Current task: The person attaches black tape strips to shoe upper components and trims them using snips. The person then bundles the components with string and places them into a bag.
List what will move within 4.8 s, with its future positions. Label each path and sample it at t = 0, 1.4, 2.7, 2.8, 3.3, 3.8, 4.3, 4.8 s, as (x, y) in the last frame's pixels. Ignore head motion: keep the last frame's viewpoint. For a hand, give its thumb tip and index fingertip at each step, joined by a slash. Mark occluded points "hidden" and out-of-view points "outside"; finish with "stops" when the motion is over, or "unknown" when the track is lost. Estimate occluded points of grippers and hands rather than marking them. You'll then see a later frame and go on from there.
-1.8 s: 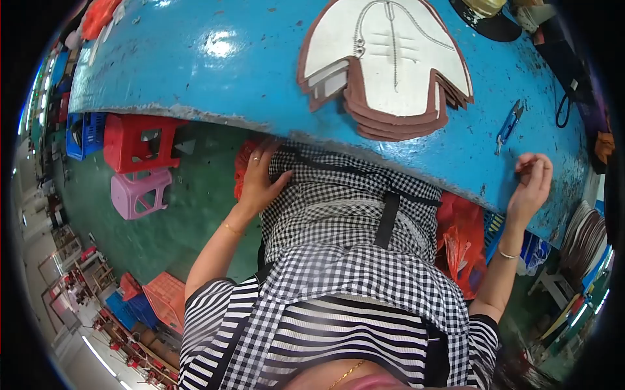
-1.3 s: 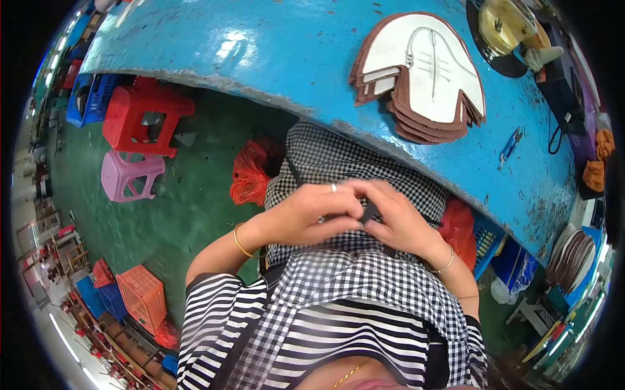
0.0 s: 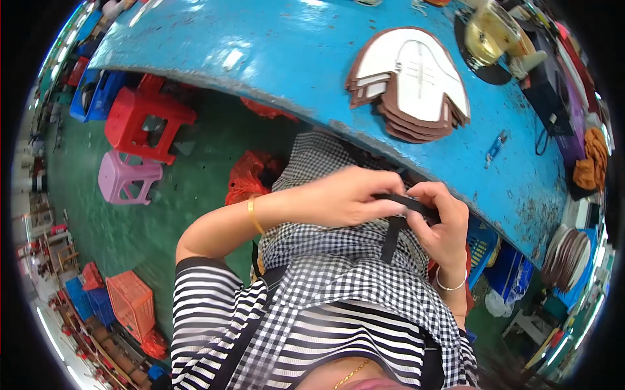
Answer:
blue thread snips: (497, 147) (497, 147) (497, 147) (497, 147) (491, 127) (497, 136) (452, 152) (455, 124)
long black tape strip: (405, 203) (431, 27) (449, 93) (445, 86) (489, 56) (458, 110) (458, 110) (462, 99)
stack of white-lined shoe uppers: (412, 88) (421, 83) (438, 129) (435, 129) (441, 123) stops
brown shoe upper with white lining: (418, 76) (426, 72) (443, 123) (439, 123) (451, 111) stops
left hand: (393, 215)/(398, 200) (373, 53)/(371, 53) (395, 105)/(398, 110) (384, 94)/(389, 99) (427, 10)/(424, 7) (446, 124)/(444, 120) (444, 125)/(442, 110) (438, 103)/(438, 99)
right hand: (407, 207)/(410, 193) (477, 99)/(476, 92) (469, 118)/(467, 109) (469, 119)/(468, 109) (489, 139)/(497, 137) (496, 148)/(495, 142) (467, 156)/(468, 148) (464, 132)/(467, 121)

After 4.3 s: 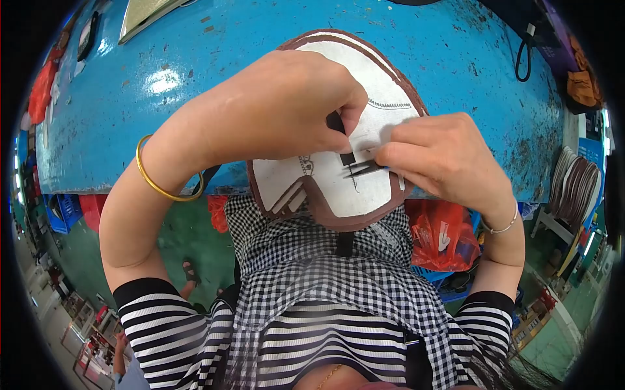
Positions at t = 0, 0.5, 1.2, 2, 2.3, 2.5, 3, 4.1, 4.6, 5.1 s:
blue thread snips: (369, 166) (359, 127) (363, 117) (298, 188) (320, 205) (307, 208) (290, 202) (533, 173) (497, 118) (518, 119)
long black tape strip: (339, 132) (332, 114) (310, 104) (299, 100) (301, 100) (296, 99) (288, 98) (289, 63) (305, 66) (320, 121)
brown shoe upper with white lining: (363, 135) (363, 135) (363, 135) (363, 135) (363, 135) (363, 135) (363, 135) (363, 135) (494, 141) (485, 115)
left hand: (340, 138)/(327, 119) (318, 108)/(317, 98) (312, 110)/(311, 94) (296, 107)/(295, 99) (299, 108)/(300, 100) (298, 108)/(299, 100) (294, 105)/(297, 94) (320, 80)/(306, 77) (333, 83)/(325, 80) (335, 155)/(328, 142)
right hand: (396, 164)/(391, 156) (378, 134)/(377, 117) (362, 127)/(380, 105) (329, 174)/(300, 130) (346, 202)/(329, 149) (333, 197)/(324, 145) (322, 184)/(325, 161) (534, 160)/(534, 144) (474, 118)/(495, 108) (510, 124)/(512, 109)

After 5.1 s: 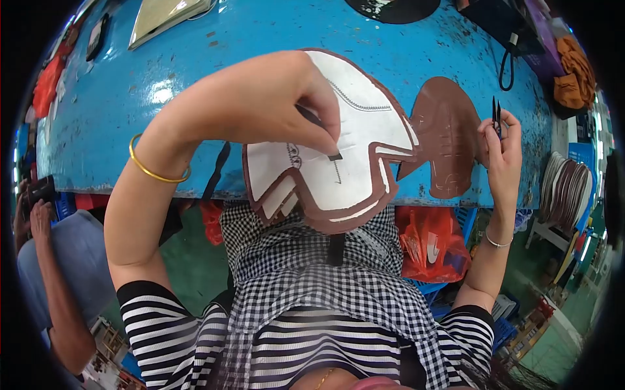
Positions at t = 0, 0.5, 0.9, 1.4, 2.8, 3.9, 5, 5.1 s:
blue thread snips: (497, 121) (400, 137) (360, 151) (343, 123) hidden (359, 163) (367, 124) (366, 125)
brown shoe upper with white lining: (337, 146) (337, 146) (337, 146) (337, 146) hidden (459, 106) stops
left hand: (327, 148)/(321, 139) (325, 151)/(326, 143) (309, 123)/(303, 104) (307, 115)/(304, 102) unknown
right hand: (490, 126)/(492, 113) (398, 146)/(393, 134) (371, 158)/(376, 148) (362, 136)/(363, 120) unknown

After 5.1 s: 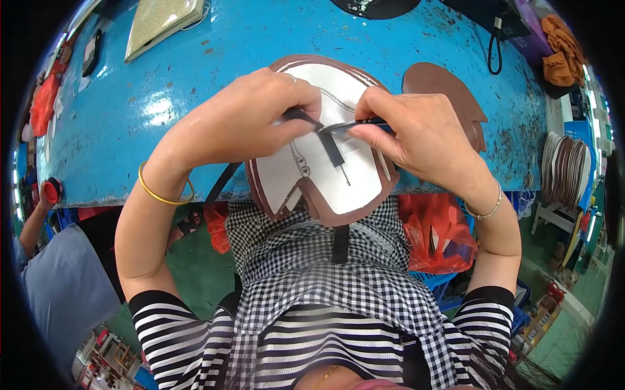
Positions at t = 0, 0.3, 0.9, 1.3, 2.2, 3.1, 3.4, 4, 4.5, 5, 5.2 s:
blue thread snips: (357, 124) (344, 122) (295, 180) (313, 174) (356, 162) (319, 158) (312, 119) (467, 87) (484, 133) (374, 161) (361, 146)
long black tape strip: (301, 116) (300, 115) (166, 128) (285, 116) (313, 119) (266, 36) (166, 135) (266, 89) (334, 134) (324, 120) (323, 117)
brown shoe upper with white lining: (330, 143) (330, 143) (330, 143) (454, 108) (439, 103) (439, 103) (439, 103) hidden hidden hidden hidden
brown shoe upper with white lining: hidden hidden hidden (332, 141) (332, 141) (332, 141) (332, 141) (407, 94) (442, 98) stops
left hand: (302, 128)/(304, 116) (301, 127)/(304, 116) (151, 25)/(171, 3) (312, 139)/(307, 128) (308, 126)/(299, 113) (244, 46)/(260, 42) (166, 22)/outside (303, 114)/(292, 110) (339, 149)/(332, 141) (323, 126)/(313, 115) (320, 122)/(314, 113)
right hand: (352, 136)/(370, 118) (337, 137)/(354, 115) (333, 177)/(324, 154) (493, 117)/(479, 103) (374, 160)/(368, 149) (342, 157)/(338, 138) (323, 146)/(328, 126) (438, 96)/(418, 93) (475, 135)/(472, 123) (389, 154)/(384, 147) (375, 143)/(369, 134)

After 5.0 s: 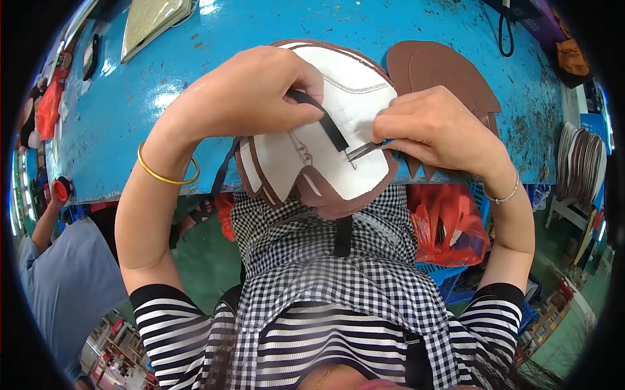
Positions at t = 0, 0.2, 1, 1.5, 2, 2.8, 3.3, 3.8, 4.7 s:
blue thread snips: (369, 148) (354, 132) (376, 105) (314, 126) (324, 130) (339, 136) (329, 112) (337, 92) (516, 106)
long black tape strip: (312, 105) (311, 103) (282, 72) (158, 123) (291, 85) (297, 101) (294, 97) (278, 78) (288, 118)
brown shoe upper with white lining: (334, 129) (334, 129) (334, 129) (334, 129) (388, 77) (427, 76) (427, 76) (427, 76) hidden
brown shoe upper with white lining: hidden hidden hidden hidden (316, 125) (316, 125) (316, 125) (316, 125) (458, 100)
left hand: (312, 112)/(301, 101) (309, 107)/(303, 99) (290, 85)/(293, 77) (162, 1)/outside (255, 86)/(245, 81) (298, 112)/(286, 95) (285, 104)/(285, 92) (277, 87)/(278, 78) (306, 134)/(302, 127)
right hand: (387, 140)/(380, 132) (370, 128)/(362, 118) (364, 119)/(364, 100) (327, 148)/(333, 128) (424, 91)/(408, 84) (359, 138)/(354, 130) (346, 114)/(342, 100) (328, 106)/(343, 90) (511, 106)/(498, 89)

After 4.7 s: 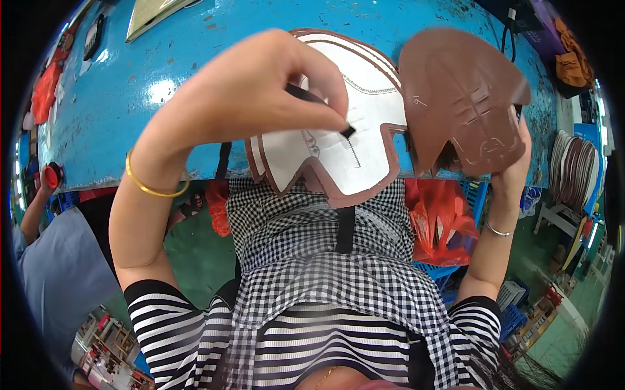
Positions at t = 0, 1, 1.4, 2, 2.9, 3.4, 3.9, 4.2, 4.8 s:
blue thread snips: (518, 111) (361, 120) (359, 103) (307, 155) (466, 131) (368, 129) (361, 92) (362, 91) (375, 113)
long black tape strip: (312, 100) (325, 98) (318, 95) (186, 92) (334, 107) (326, 93) (321, 83) (307, 81) (286, 26)
brown shoe upper with white lining: (463, 102) (454, 84) (454, 84) (454, 84) hidden hidden hidden hidden hidden
left hand: (330, 118)/(326, 111) (318, 106)/(309, 95) (316, 107)/(315, 97) outside (334, 117)/(330, 106) (321, 97)/(316, 85) (316, 95)/(313, 83) (311, 93)/(307, 80) (277, 34)/(285, 30)
right hand: (512, 110)/(501, 94) (378, 126)/(376, 113) (356, 116)/(369, 94) (340, 145)/(342, 131) (450, 126)/(449, 111) (386, 129)/(385, 120) (358, 103)/(373, 84) (369, 97)/(385, 86) (368, 115)/(373, 98)

